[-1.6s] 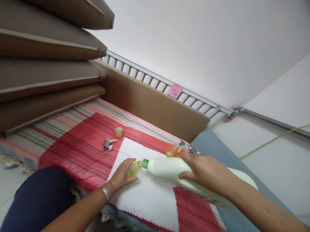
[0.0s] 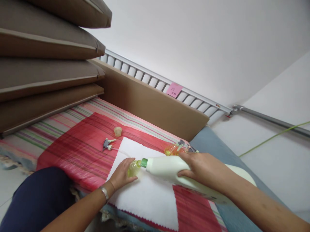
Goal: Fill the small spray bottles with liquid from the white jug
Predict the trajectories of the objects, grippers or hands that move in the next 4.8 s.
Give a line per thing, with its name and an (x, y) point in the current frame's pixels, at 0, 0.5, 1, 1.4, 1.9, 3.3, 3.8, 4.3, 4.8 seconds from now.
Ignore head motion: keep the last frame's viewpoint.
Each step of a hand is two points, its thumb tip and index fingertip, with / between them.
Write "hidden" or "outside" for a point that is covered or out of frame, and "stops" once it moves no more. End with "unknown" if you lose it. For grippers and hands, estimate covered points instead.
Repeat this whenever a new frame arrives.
white jug with green spout: (189, 182) (189, 183) (189, 182) (189, 181) (189, 180) (189, 182) (173, 181) (153, 137) (151, 136)
yellow-green clear spray bottle: (133, 168) (133, 168) (133, 168) (133, 168) (133, 168) (133, 168) (122, 160) (86, 148) (91, 145)
left hand: (135, 177)/(135, 160) (135, 176)/(135, 160) (135, 177)/(135, 160) (135, 176)/(135, 160) (135, 177)/(136, 160) (135, 176)/(135, 159) (125, 165)/(122, 151) (93, 150)/(85, 140) (96, 146)/(90, 138)
right hand: (181, 173)/(184, 165) (180, 172)/(182, 164) (180, 172)/(183, 164) (180, 172)/(183, 164) (180, 171)/(184, 164) (179, 172)/(182, 165) (186, 170)/(184, 170) (157, 139)/(159, 140) (145, 153)/(149, 151)

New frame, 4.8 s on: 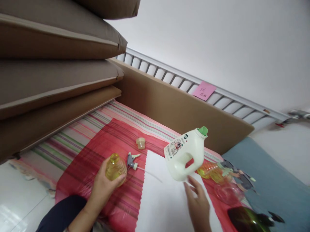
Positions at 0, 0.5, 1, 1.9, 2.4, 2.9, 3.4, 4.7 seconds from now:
yellow-green clear spray bottle: (116, 168) (113, 170) (131, 185) (171, 218) (170, 218) (169, 216) (170, 215) outside
grey trigger spray head with tube: (132, 160) (129, 159) (223, 187) outside (205, 220) (195, 209) (194, 207) (220, 205)
left hand: (122, 171)/(113, 158) (121, 174)/(110, 159) (140, 190)/(132, 171) (173, 228)/(171, 200) (174, 229)/(171, 199) (173, 227)/(169, 198) (175, 227)/(169, 198) outside/(212, 198)
right hand: (185, 181)/(187, 176) (128, 164)/(130, 163) (223, 195)/(207, 184) outside/(229, 225) (203, 228)/(192, 209) (190, 220)/(184, 204) (192, 219)/(183, 200) outside/(207, 226)

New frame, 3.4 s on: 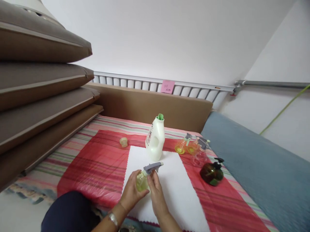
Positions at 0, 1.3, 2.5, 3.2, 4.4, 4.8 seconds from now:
yellow-green clear spray bottle: (142, 182) (149, 180) (148, 188) (146, 190) (151, 188) (150, 190)
grey trigger spray head with tube: (152, 168) (139, 150) (134, 161) (130, 154) (136, 151) (140, 158)
left hand: (146, 188)/(141, 171) (139, 162)/(137, 150) (133, 162)/(136, 158) (130, 157)/(134, 155) (139, 155)/(140, 151) (142, 162)/(142, 157)
right hand: (148, 174)/(147, 168) (161, 189)/(151, 171) (160, 199)/(142, 188) (158, 192)/(138, 220) (166, 185)/(141, 193) (161, 181)/(139, 209)

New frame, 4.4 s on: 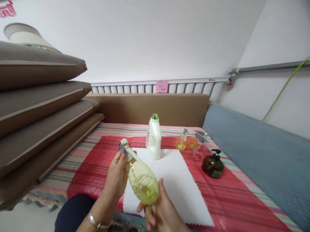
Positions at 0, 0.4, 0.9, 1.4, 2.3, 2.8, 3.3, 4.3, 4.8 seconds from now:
yellow-green clear spray bottle: (142, 181) (143, 183) (143, 178) (141, 182) (181, 158) (190, 159) (190, 159) (195, 164) (194, 162)
grey trigger spray head with tube: (125, 149) (128, 155) (124, 153) (128, 154) (182, 141) (195, 142) (192, 141) (198, 145) (200, 143)
left hand: (127, 152)/(131, 150) (130, 158)/(133, 154) (125, 156)/(126, 148) (132, 160)/(130, 154) (188, 149)/(183, 143) (198, 149)/(194, 145) (196, 148)/(192, 144) (203, 154)/(198, 150) (176, 167)/(173, 159)
right hand: (159, 178)/(137, 188) (157, 177)/(135, 202) (157, 180)/(140, 202) (157, 182)/(141, 188) (188, 184)/(177, 184) unknown

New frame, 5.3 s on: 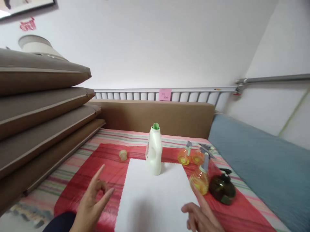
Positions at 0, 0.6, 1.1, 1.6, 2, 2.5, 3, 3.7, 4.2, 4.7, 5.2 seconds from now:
white jug with green spout: (155, 150) (155, 150) (155, 150) (155, 150) (155, 150) (155, 150) (155, 150) (152, 149) (152, 180) (151, 172) (141, 177)
left hand: (111, 187)/(102, 167) (101, 192)/(93, 163) (113, 160)/(105, 142) (112, 153)/(110, 139) (115, 156)/(115, 142) unknown
right hand: (191, 203)/(189, 186) (163, 195)/(174, 166) (157, 176)/(172, 159) (152, 156)/(161, 141) (153, 160)/(160, 142) (149, 164)/(156, 145) (190, 156)/(191, 151) (149, 155)/(152, 154) (137, 193)/(140, 188) (138, 207)/(140, 187) outside/(184, 226)

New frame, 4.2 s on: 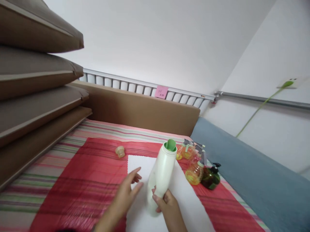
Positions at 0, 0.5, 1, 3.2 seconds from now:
white jug with green spout: (162, 177) (159, 169) (151, 176) (148, 173)
left hand: (141, 181)/(141, 168) (159, 185)/(156, 179) (148, 181)/(145, 177) unknown
right hand: (155, 194)/(153, 188) (157, 209)/(154, 187) (199, 225)/(191, 215) unknown

